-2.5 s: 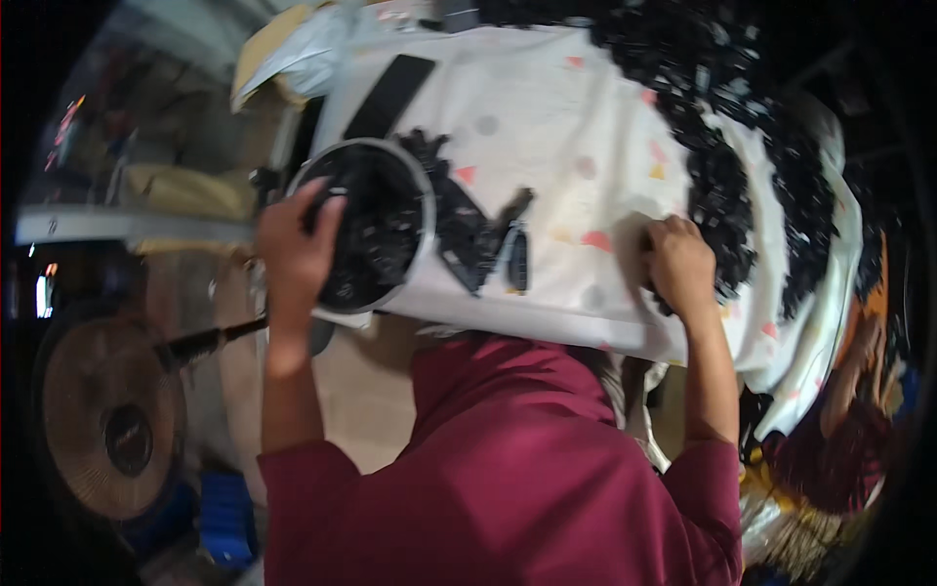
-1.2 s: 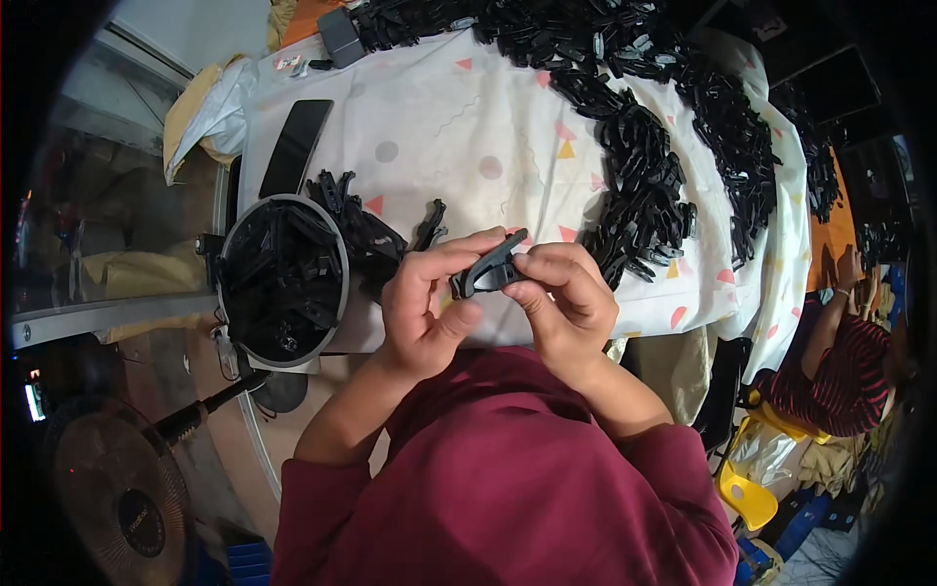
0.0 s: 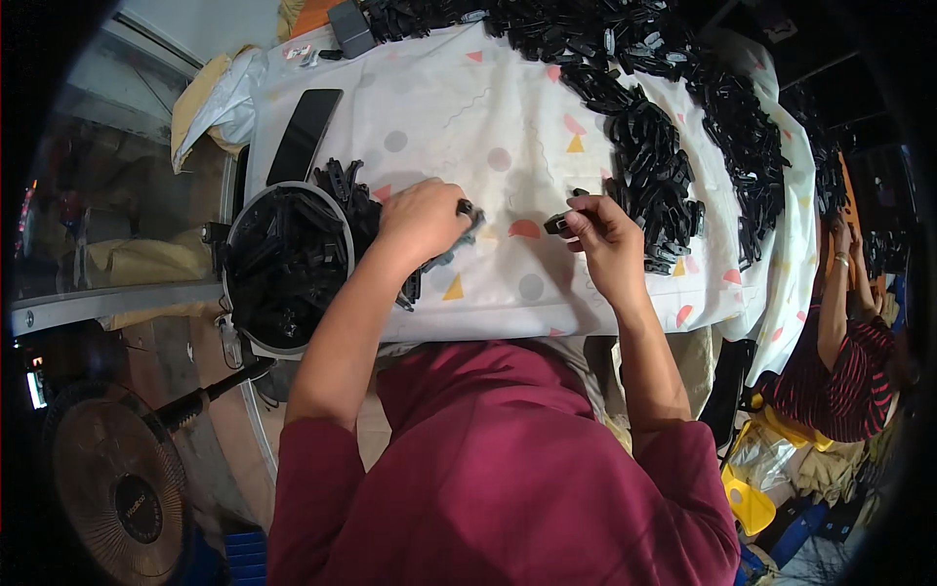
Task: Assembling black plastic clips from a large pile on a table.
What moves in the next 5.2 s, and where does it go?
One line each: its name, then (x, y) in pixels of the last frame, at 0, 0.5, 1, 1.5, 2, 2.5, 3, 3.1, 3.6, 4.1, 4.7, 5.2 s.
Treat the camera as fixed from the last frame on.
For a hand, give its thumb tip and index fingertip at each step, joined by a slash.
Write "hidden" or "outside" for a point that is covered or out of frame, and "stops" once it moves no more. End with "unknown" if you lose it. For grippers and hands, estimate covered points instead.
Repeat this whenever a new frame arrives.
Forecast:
round steel bowl: (288, 270) (288, 270) (288, 270) (288, 270) (288, 270) (288, 270) (288, 270) (288, 270) (288, 270) (288, 270) (278, 272) (304, 227)
black plastic clip: (464, 208) (473, 203) (489, 193) (477, 229) (416, 225) (459, 220) (443, 260) (459, 269) (405, 243) hidden hidden hidden
black plastic clip body: (466, 237) (495, 234) (540, 193) (531, 217) (436, 198) (475, 219) (468, 252) (476, 263) (431, 239) hidden hidden hidden
black plastic clip body: hidden hidden hidden hidden (458, 258) (488, 244) (527, 231) (535, 234) (478, 245) hidden hidden hidden
black plastic clip lever: (581, 193) (581, 193) (581, 193) (581, 193) (584, 200) (560, 237) (539, 248) (547, 246) hidden hidden hidden hidden
left hand: (460, 219)/(449, 208) (479, 236)/(470, 221) (531, 196)/(523, 176) (542, 255)/(520, 196) (417, 182)/(435, 177) (473, 242)/(469, 229) (502, 260)/(485, 224) (515, 271)/(503, 226) (464, 259)/(449, 217) (296, 260)/(255, 227) (320, 287)/(285, 256) (378, 281)/(344, 226)
right hand: (570, 218)/(572, 205) (583, 222)/(578, 212) (554, 236)/(567, 206) (543, 230)/(575, 191) (574, 220)/(586, 197) (553, 247)/(566, 229) (541, 263)/(553, 240) (538, 266)/(551, 238) (510, 270)/(530, 228) (612, 206)/(619, 178) (346, 250)/(348, 234) (418, 219)/(412, 184)

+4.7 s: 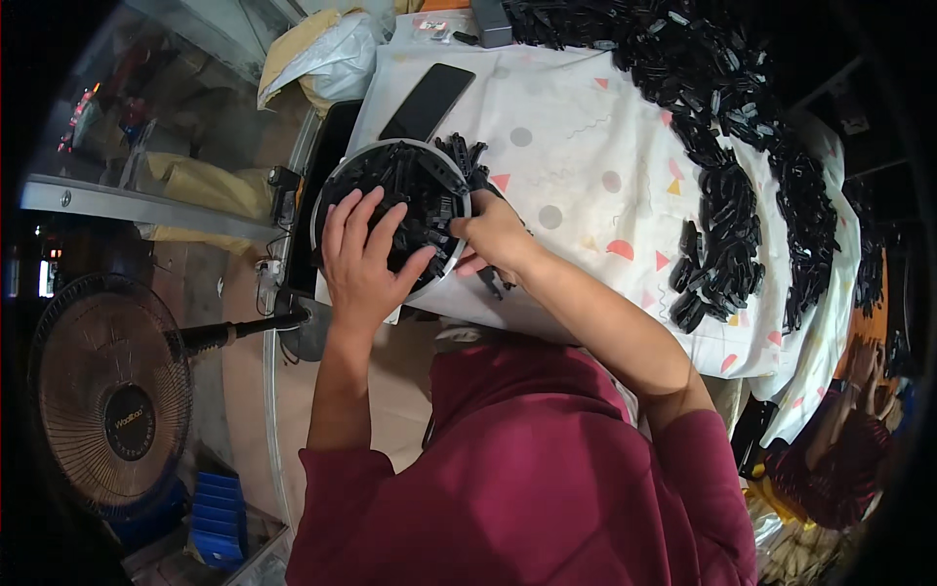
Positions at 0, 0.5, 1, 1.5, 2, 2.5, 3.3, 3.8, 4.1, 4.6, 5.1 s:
round steel bowl: (392, 220) (467, 175) (792, 381) (724, 445) (799, 418) (575, 133) stops
black plastic clip body: hidden hidden hidden hidden (529, 253) (529, 221) (623, 250) (618, 274) (545, 222) (560, 240) (574, 257)
black plastic clip body: hidden hidden hidden hidden hidden hidden hidden hidden (585, 253) (569, 267) (602, 280)
black plastic clip lever: hidden hidden hidden hidden hidden hidden (702, 225) (702, 225) (702, 225) (691, 253) (644, 282)
left hand: (424, 248)/(401, 207) (505, 255)/(497, 193) (672, 422)/(691, 412) (632, 432)/(631, 429) (601, 333)/(616, 325) (514, 253)/(520, 223) (594, 252)/(612, 222) (619, 297)/(617, 240) (551, 236)/(556, 207) (565, 279)/(566, 268) (607, 280)/(608, 269)
right hand: (454, 222)/(455, 208) (545, 212)/(543, 179) (782, 444)/(796, 426) (723, 476)/(745, 460) (802, 475)/(826, 453) (651, 202)/(661, 194) (634, 284)/(647, 265) (622, 282)/(644, 262) (653, 252)/(667, 233) (677, 263)/(679, 242) (617, 304)/(624, 292)

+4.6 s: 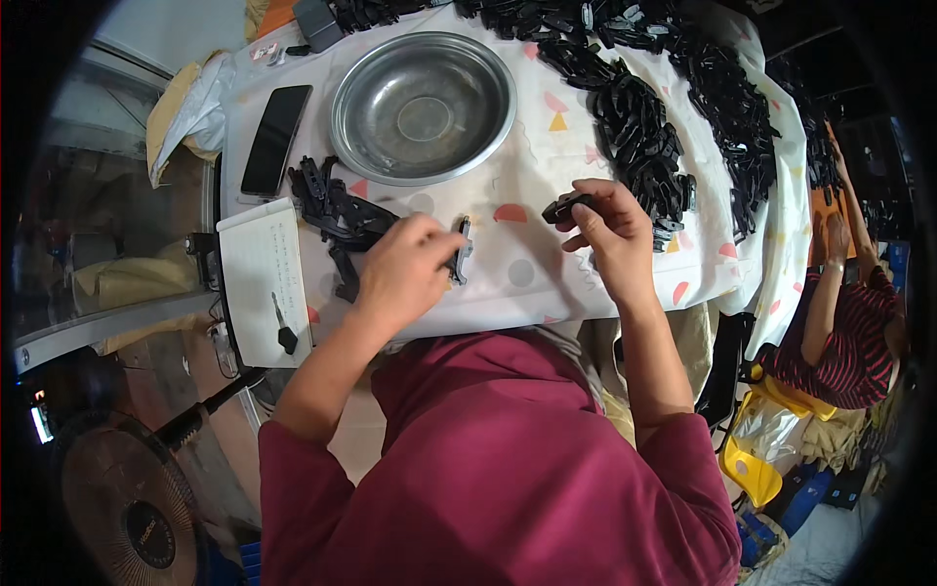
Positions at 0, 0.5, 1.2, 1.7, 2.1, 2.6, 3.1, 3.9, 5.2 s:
black plastic clip body: (428, 234) (452, 244) (424, 109) (419, 101) stops
black plastic clip body: (460, 251) (491, 258) (429, 108) (433, 142) stops
black plastic clip lever: (565, 208) (492, 277) hidden hidden hidden hidden hidden hidden hidden
black plastic clip body: hidden hidden hidden hidden (489, 249) (447, 304) (449, 284) (456, 237) (385, 130)
black plastic clip lever: hidden (589, 216) (592, 207) (531, 227) (480, 278) hidden hidden hidden hidden
black plastic clip lever: hidden hidden hidden hidden hidden hidden (605, 233) (517, 295) hidden
black plastic clip body: hidden hidden hidden hidden hidden hidden hidden (529, 256) (420, 146)
black plastic clip lever: hidden hidden hidden hidden hidden hidden hidden (585, 230) (565, 231)
left hand: (458, 266)/(456, 253) (493, 259)/(495, 243) (437, 137)/(429, 107) (369, 248)/(374, 237) (469, 262)/(480, 238) (434, 317)/(439, 283) (360, 241)/(376, 224) (514, 265)/(518, 256) (403, 220)/(406, 202)
right hand: (577, 209)/(573, 184) (514, 280)/(517, 266) (570, 207)/(597, 177) (546, 232)/(540, 217) (501, 283)/(506, 263) (559, 282)/(576, 237) (609, 252)/(619, 219) (541, 298)/(545, 293) (570, 232)/(566, 213)

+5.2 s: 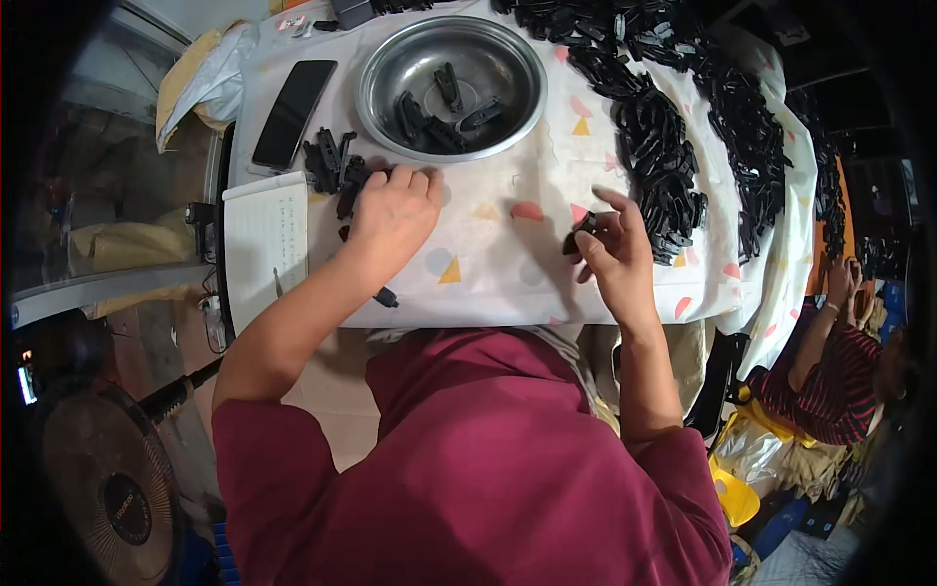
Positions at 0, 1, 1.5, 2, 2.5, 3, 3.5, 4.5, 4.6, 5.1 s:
black plastic clip body: hidden (494, 244) (405, 193) (473, 243) (462, 262) hidden hidden hidden hidden hidden
black plastic clip body: hidden (373, 188) (433, 204) (532, 238) (524, 255) hidden hidden hidden hidden hidden
black plastic clip lever: hidden (611, 226) (587, 229) (535, 260) (540, 267) hidden hidden hidden hidden hidden
black plastic clip body: hidden (376, 232) (376, 232) (376, 232) (376, 232) (376, 232) (432, 234) (502, 277) (490, 302) (480, 274)
black plastic clip lever: hidden (635, 268) (635, 268) (635, 268) (635, 268) (643, 267) (550, 243) (512, 279) hidden hidden
left hand: (418, 206)/(424, 189) (493, 256)/(492, 224) (407, 202)/(411, 189) (504, 246)/(502, 223) (523, 286)/(494, 241) (434, 144)/(431, 126) (423, 253)/(428, 246) (491, 291)/(498, 257) (475, 312)/(480, 279) (342, 253)/(361, 238)
right hand: (584, 237)/(582, 217) (523, 273)/(542, 229) (590, 230)/(593, 213) (534, 279)/(554, 258) (527, 276)/(554, 233) (634, 269)/(650, 249) (560, 250)/(561, 229) (511, 292)/(524, 262) (564, 297)/(573, 266) (655, 259)/(655, 239)

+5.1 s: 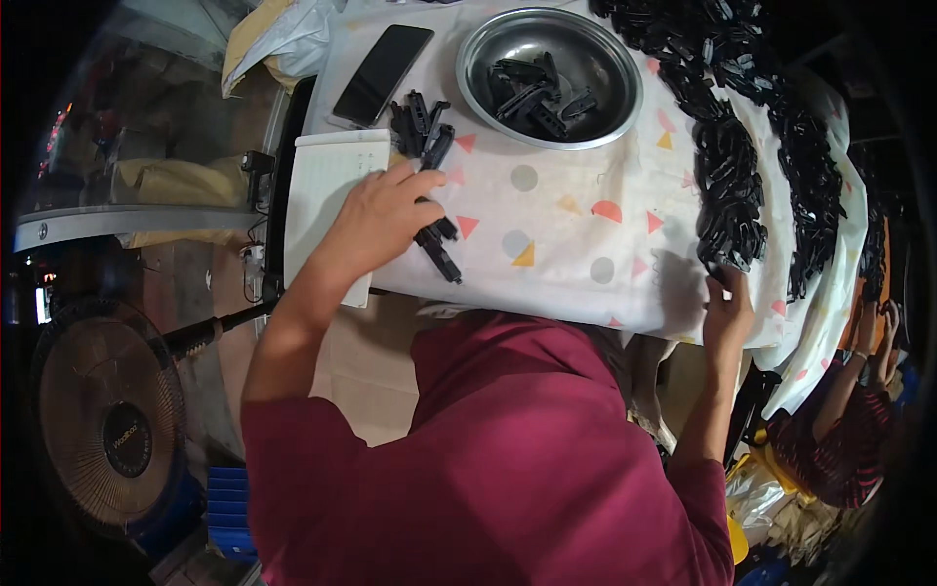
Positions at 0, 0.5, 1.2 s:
black plastic clip body: (584, 259) (593, 215) hidden
black plastic clip: hidden (600, 254) (596, 204)
left hand: (415, 219)/(438, 207) (590, 256)/(591, 234) (579, 214)/(593, 172)
right hand: (711, 281)/(715, 262) (619, 289)/(621, 255) (624, 250)/(655, 202)

